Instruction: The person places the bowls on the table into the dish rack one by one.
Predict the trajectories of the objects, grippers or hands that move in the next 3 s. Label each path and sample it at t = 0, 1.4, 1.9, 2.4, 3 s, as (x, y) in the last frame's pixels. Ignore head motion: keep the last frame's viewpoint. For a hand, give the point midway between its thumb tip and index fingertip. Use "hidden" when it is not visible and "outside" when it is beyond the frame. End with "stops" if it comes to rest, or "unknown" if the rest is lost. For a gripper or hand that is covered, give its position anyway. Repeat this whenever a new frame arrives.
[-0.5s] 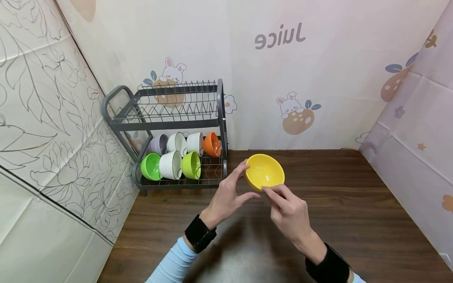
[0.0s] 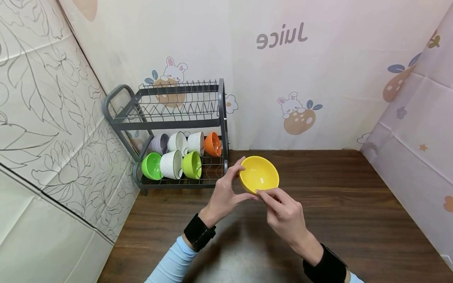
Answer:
yellow bowl: (259, 175) (229, 169) (212, 164) stops
left hand: (258, 184) (235, 181) (218, 175) (219, 171) (222, 172)

